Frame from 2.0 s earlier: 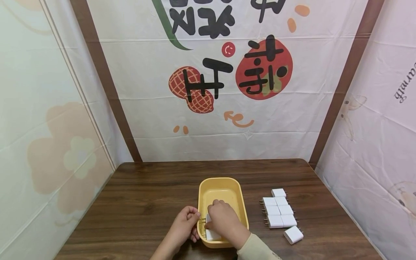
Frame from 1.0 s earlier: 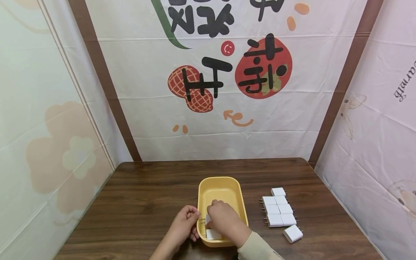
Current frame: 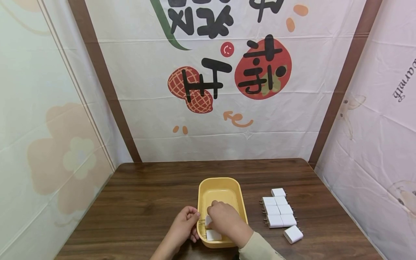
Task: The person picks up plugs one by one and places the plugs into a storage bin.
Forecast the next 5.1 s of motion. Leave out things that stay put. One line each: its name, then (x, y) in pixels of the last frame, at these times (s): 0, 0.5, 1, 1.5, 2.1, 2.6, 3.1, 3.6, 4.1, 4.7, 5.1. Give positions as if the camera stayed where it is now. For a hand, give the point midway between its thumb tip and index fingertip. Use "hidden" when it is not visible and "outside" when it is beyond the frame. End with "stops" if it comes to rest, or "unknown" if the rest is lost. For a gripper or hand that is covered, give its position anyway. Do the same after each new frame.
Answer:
right hand: (202, 221) (203, 219) (208, 210) (216, 201) (230, 195) (238, 193) (247, 195) (252, 201) (254, 205) (255, 203) (258, 200)

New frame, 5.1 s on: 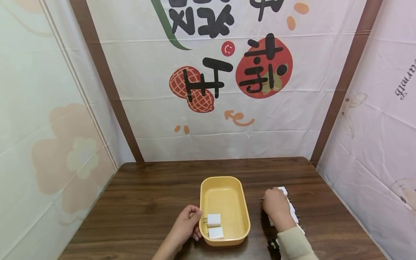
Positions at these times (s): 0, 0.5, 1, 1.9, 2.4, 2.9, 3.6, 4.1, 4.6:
white charger plug: hidden (265, 199) (264, 198) (263, 198) (262, 198) (260, 197) (256, 192) (250, 191) (241, 191)
right hand: (259, 198) (258, 197) (256, 197) (255, 197) (254, 198) (252, 196) (247, 190) (241, 189) (231, 190)

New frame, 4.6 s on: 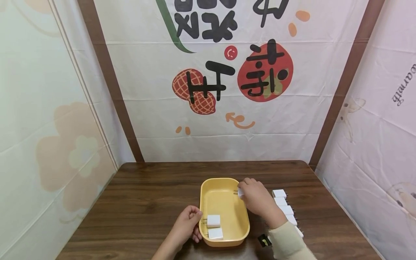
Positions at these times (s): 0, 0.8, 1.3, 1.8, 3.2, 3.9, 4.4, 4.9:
white charger plug: (242, 192) (225, 198) (220, 202) (219, 203) (215, 209) (213, 210) stops
right hand: (231, 191) (216, 198) (211, 201) (210, 202) (206, 209) (205, 208) (203, 210) (202, 211)

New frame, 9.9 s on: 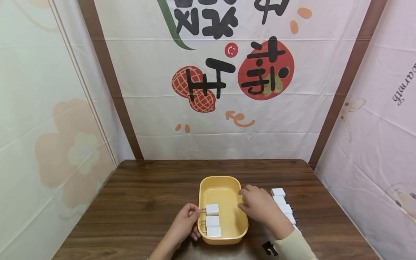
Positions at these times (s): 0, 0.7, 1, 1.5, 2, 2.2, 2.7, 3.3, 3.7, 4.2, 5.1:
right hand: (230, 199) (241, 200) (246, 202) (253, 204) (256, 207) (258, 209) (260, 208) (255, 207) (257, 206) (256, 206) (252, 202)

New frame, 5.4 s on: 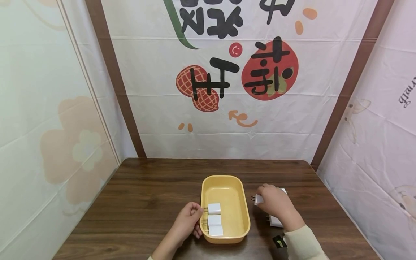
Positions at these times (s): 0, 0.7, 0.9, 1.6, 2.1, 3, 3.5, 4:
white charger plug: (260, 199) (250, 195) (247, 194) (239, 193) (232, 191) (220, 191) (217, 192) (214, 195)
right hand: (249, 200) (239, 195) (236, 194) (228, 194) (221, 193) (211, 192) (209, 193) (205, 195)

